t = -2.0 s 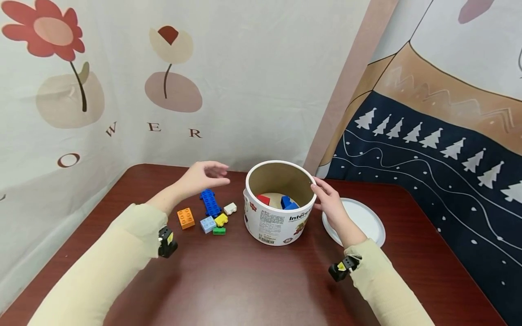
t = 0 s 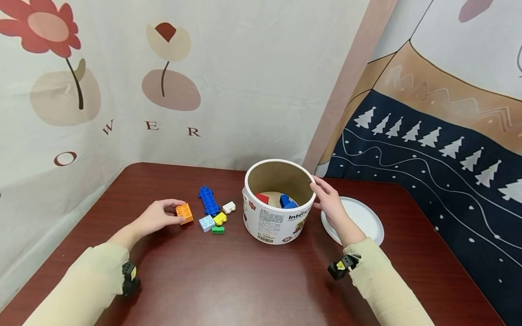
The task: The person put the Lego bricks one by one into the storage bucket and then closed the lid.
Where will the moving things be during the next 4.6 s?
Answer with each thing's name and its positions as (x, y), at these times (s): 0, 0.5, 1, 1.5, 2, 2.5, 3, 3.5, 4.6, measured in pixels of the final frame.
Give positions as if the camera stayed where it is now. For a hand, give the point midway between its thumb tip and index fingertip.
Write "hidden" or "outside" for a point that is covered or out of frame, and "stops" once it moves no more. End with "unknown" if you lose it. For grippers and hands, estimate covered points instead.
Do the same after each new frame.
orange Lego brick: (184, 214) (189, 200) (196, 186) (211, 173) (236, 164) (265, 169) (279, 178) hidden hidden
left hand: (178, 212) (183, 198) (190, 184) (204, 170) (229, 162) (258, 166) (272, 176) (251, 170) (207, 196)

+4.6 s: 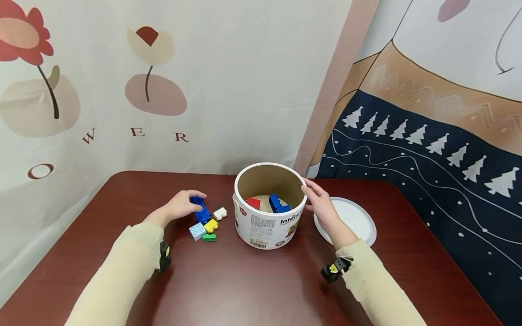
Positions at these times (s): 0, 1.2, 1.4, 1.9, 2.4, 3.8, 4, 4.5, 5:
long dark blue Lego piece: (200, 209) (194, 214) (192, 211) (193, 198) (195, 186) (251, 174) (264, 178) (278, 187) (275, 200)
left hand: (197, 202) (181, 216) (180, 212) (179, 202) (182, 189) (238, 176) (251, 179) (265, 187) (259, 183)

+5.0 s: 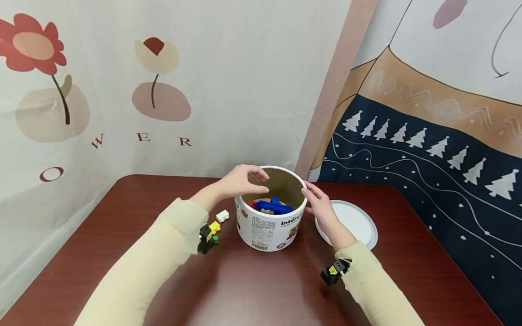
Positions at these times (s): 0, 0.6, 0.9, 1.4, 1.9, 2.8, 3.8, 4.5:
light blue Lego brick: (200, 233) (200, 233) (200, 233) (201, 232) (200, 231) (196, 216) (201, 186) (223, 174)
left hand: (260, 186) (213, 186) (196, 204) (194, 225) (195, 233) (190, 217) (195, 187) (217, 175)

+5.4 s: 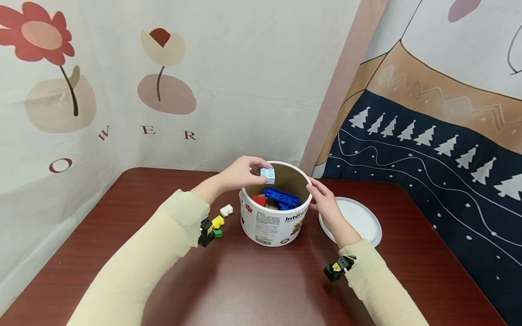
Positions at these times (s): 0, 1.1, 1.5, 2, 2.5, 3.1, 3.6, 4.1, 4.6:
light blue Lego brick: (268, 175) (274, 207) stops
white Lego brick: (226, 210) (226, 210) (226, 210) (227, 210) (226, 209) (218, 197) (212, 183) (215, 173) (229, 167)
left hand: (262, 175) (235, 165) (217, 188) (218, 209) (217, 210) (209, 198) (203, 183) (206, 173) (220, 167)

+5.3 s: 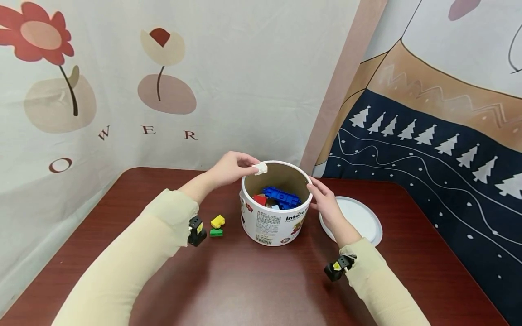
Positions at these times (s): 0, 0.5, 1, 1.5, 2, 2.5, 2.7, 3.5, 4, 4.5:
white Lego brick: (260, 168) (283, 176) hidden hidden hidden hidden hidden hidden hidden hidden
yellow Lego brick: (218, 221) (218, 221) (218, 221) (218, 221) (218, 221) (218, 221) (219, 221) (217, 214) (212, 198) (214, 187)
left hand: (252, 168) (275, 176) (264, 164) (219, 166) (210, 197) (210, 215) (212, 219) (210, 213) (205, 198) (206, 186)

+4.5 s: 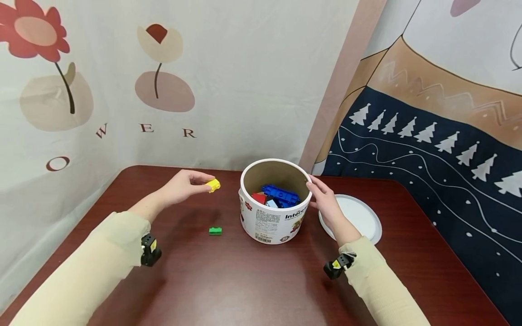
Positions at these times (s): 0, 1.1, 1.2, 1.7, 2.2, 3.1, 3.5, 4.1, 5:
yellow Lego brick: (213, 186) (248, 167) (252, 168) (272, 172) hidden hidden hidden hidden hidden
green Lego brick: (215, 231) (215, 231) (215, 231) (215, 231) (215, 231) (215, 231) (215, 231) (215, 230) (212, 188)
left hand: (205, 185) (240, 166) (244, 166) (264, 170) (246, 159) (207, 218) (207, 229) (206, 232) (203, 191)

